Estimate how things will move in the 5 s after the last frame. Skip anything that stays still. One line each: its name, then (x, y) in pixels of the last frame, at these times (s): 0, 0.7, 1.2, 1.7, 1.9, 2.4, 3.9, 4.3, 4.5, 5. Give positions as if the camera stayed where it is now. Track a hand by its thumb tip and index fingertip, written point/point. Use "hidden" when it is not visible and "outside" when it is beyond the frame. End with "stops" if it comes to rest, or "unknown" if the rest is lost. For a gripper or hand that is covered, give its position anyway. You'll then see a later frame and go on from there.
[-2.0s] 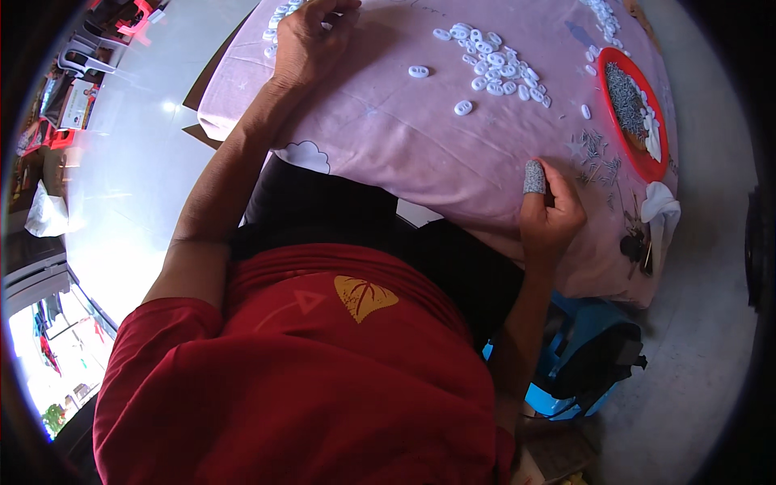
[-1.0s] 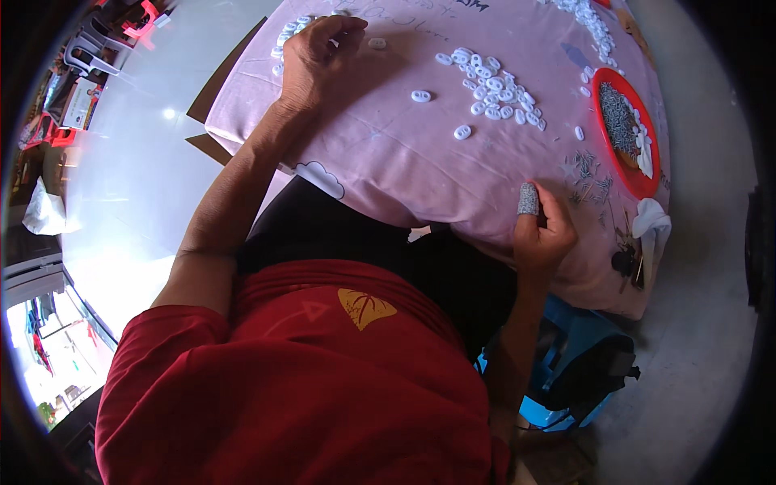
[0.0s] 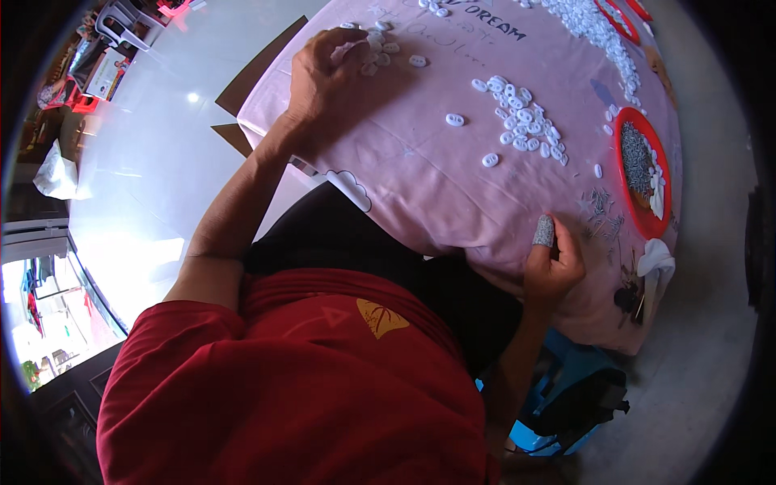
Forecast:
small white cord-lock insert: hidden hidden hidden hidden hidden hidden (515, 178) (515, 179) (516, 182) (517, 197)
left hand: (359, 46)/(361, 33) (358, 44)/(362, 33) (447, 110)/(456, 97) (499, 138)/(509, 124) (506, 131)/(512, 120) (513, 127)/(514, 119) (507, 171)/(520, 172) (508, 176)/(521, 173) (508, 177)/(522, 173) (511, 194)/(521, 195)
right hand: (547, 223)/(551, 215) (545, 224)/(549, 214) (544, 225)/(548, 215) (545, 224)/(549, 215) (545, 225)/(550, 216) (581, 248)/(587, 234) (586, 235)/(590, 226) (574, 235)/(576, 219) (575, 231)/(578, 218) (587, 240)/(590, 222)

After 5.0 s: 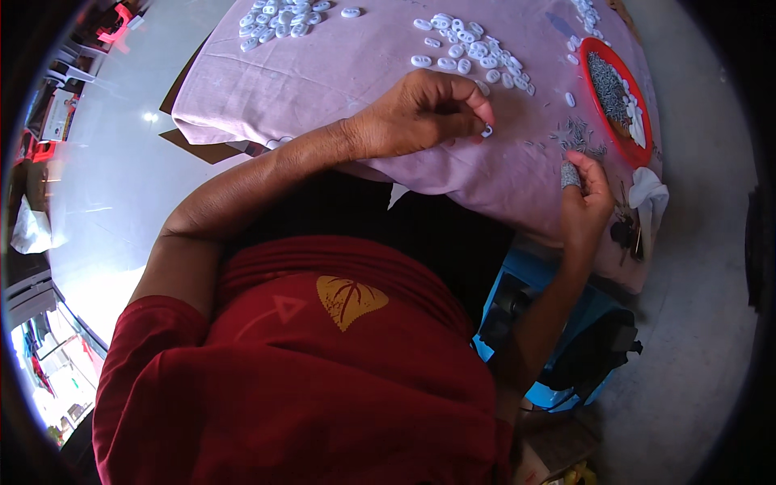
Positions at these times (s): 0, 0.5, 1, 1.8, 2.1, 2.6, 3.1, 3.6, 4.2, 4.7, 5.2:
small white cord-lock insert: (486, 131) (480, 162) (478, 164) (479, 159) (481, 156) (497, 159) (494, 171) (491, 167) (494, 161) (496, 166) (492, 168)
tiny metal spring: hidden hidden (558, 170) (549, 160) (539, 160) (516, 160) (510, 161) (505, 162) (513, 163) (505, 165) (500, 165)
left hand: (479, 129)/(491, 129) (476, 161)/(487, 159) (472, 163)/(481, 159) (475, 157)/(484, 153) (478, 153)/(488, 149) (488, 155)/(505, 151) (492, 159)/(500, 159) (489, 164)/(501, 160) (492, 158)/(501, 157) (491, 164)/(504, 158) (486, 164)/(500, 159)
right hand: (572, 175)/(572, 156) (562, 181)/(564, 169) (570, 190)/(569, 174) (561, 176)/(560, 162) (576, 175)/(578, 166) (525, 170)/(524, 156) (511, 166)/(513, 152) (515, 180)/(517, 166) (517, 183)/(518, 166) (514, 183)/(514, 170) (506, 180)/(512, 172)

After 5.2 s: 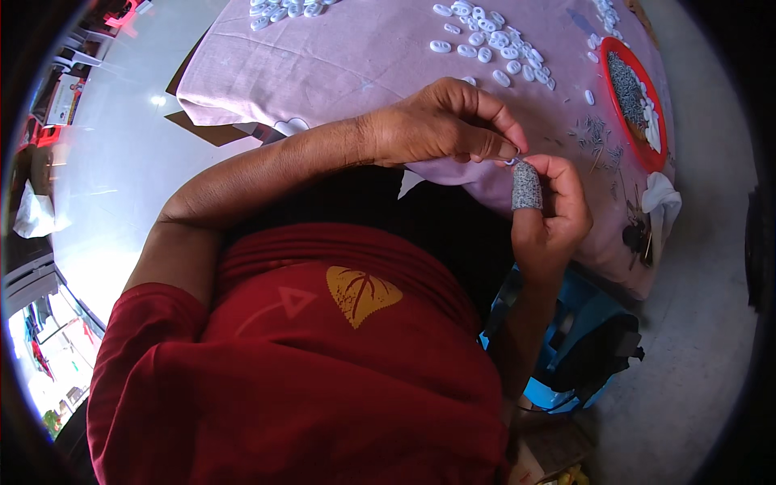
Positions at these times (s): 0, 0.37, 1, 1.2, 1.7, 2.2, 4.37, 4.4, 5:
white oval cord-lock shell: (501, 78) (501, 78) (501, 78) (501, 78) (501, 78) (500, 91) (508, 134) (508, 134) (508, 125)
small white cord-lock insert: (510, 160) (505, 161) (505, 150) (503, 154) (503, 126) (471, 87) (497, 142) (496, 142) hidden
tiny metal spring: (519, 158) (518, 155) (517, 150) (512, 151) (514, 122) (481, 84) hidden hidden hidden
left hand: (505, 156)/(520, 151) (503, 156)/(516, 152) (505, 143)/(518, 140) (505, 147)/(517, 142) (497, 113)/(513, 109) (463, 79)/(482, 74) (485, 127)/(502, 122) (485, 128)/(502, 123) (495, 123)/(502, 120)
right hand: (524, 174)/(531, 165) (516, 169)/(521, 162) (532, 171)/(534, 151) (523, 166)/(525, 154) (537, 143)/(536, 121) (512, 99)/(512, 85) (522, 157)/(519, 124) (521, 156)/(519, 124) (517, 151)/(516, 117)

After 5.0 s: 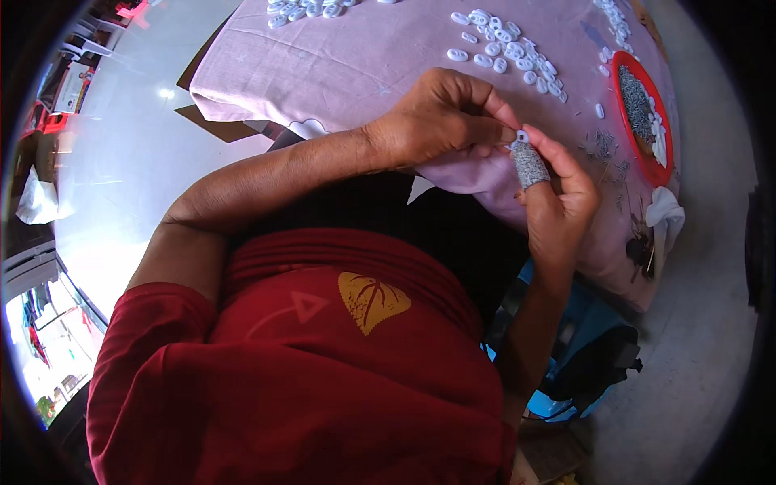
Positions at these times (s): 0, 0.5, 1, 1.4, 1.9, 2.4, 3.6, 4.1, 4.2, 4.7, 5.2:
white oval cord-lock shell: (521, 138) (524, 146) (524, 152) (525, 151) (521, 155) (514, 161) (519, 157) (518, 158) (520, 159) (524, 161) (466, 83)
left hand: (509, 135)/(515, 133) (514, 134)/(518, 133) (518, 141)/(519, 141) (521, 139)/(520, 143) (520, 142)/(508, 155) (513, 151)/(501, 162) (514, 146)/(504, 159) (515, 144)/(507, 161) (515, 148)/(507, 162) (513, 145)/(510, 157) outside
right hand: (529, 163)/(529, 130) (509, 159)/(528, 132) (512, 164)/(527, 131) (514, 163)/(532, 134) (508, 165)/(530, 141) (513, 173)/(531, 169) (520, 166)/(530, 150) (516, 169)/(527, 141) (514, 169)/(527, 140) (515, 168)/(529, 139) (569, 171)/(570, 154)

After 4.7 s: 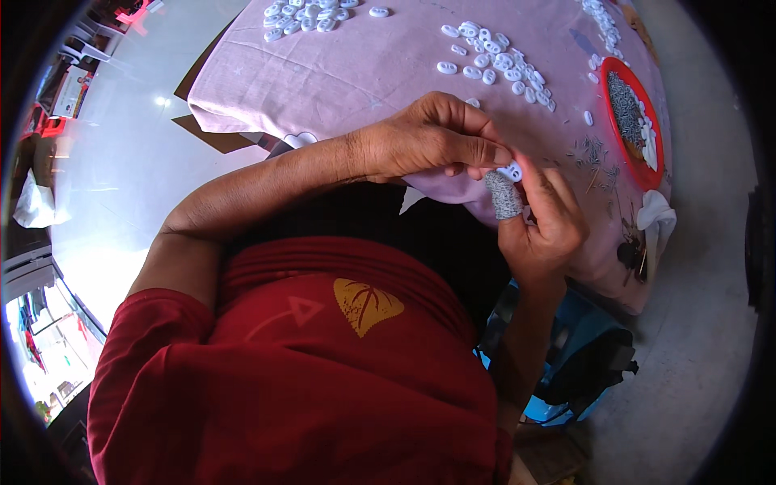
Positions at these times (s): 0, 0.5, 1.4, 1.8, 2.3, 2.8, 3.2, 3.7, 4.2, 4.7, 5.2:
white oval cord-lock shell: (510, 171) (455, 98) (360, 11) stops
small white cord-lock insert: hidden hidden hidden hidden hidden hidden hidden hidden hidden (533, 118) (525, 167)
left hand: (501, 155)/(498, 167) outside (486, 118)/(498, 105) (483, 86)/(498, 64) (484, 92)/(495, 76) (519, 141)/(523, 129) (523, 148)/(517, 143) (502, 96)/(509, 81) (507, 73)/(506, 65) (520, 121)/(526, 113) (527, 160)/(538, 155)
right hand: (502, 177)/(516, 149) (558, 179)/(558, 162) (561, 174)/(558, 157) (580, 180)/(580, 158) (573, 137)/(571, 124) (543, 167)/(549, 158) (532, 170)/(538, 158) (540, 165)/(546, 162) (539, 164)/(543, 161) (547, 168)/(551, 163) (539, 174)/(544, 164)

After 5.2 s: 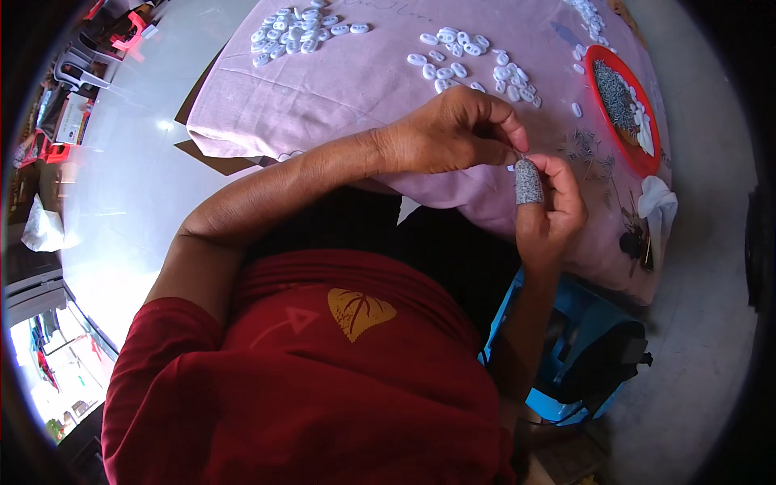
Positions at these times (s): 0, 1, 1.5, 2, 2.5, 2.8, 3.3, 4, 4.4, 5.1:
small white cord-lock insert: (512, 166) (511, 171) (506, 177) (497, 178) (500, 175) (500, 181) (496, 172) (486, 172) (469, 123) (482, 143)
tiny metal spring: (520, 156) hidden hidden (504, 173) (509, 176) (507, 182) (505, 171) (489, 138) (479, 120) (493, 145)
white oval cord-lock shell: hidden hidden hidden (492, 129) (492, 129) (492, 129) (492, 129) (492, 129) (492, 129) (516, 151)
left hand: (513, 159)/(524, 153) (504, 167)/(519, 165) (502, 175)/(513, 170) (494, 174)/(505, 171) (495, 170)/(508, 165) (494, 176)/(505, 173) (490, 165)/(502, 162) (486, 163)/(496, 161) (460, 117)/(474, 112) (470, 135)/(486, 131)
right hand: (527, 171)/(531, 161) (521, 187)/(526, 180) (517, 193)/(521, 187) (513, 189)/(513, 177) (515, 192)/(520, 182) (511, 196)/(514, 186) (520, 186)/(518, 172) (499, 181)/(502, 172) (522, 141)/(514, 114) (522, 159)/(521, 144)

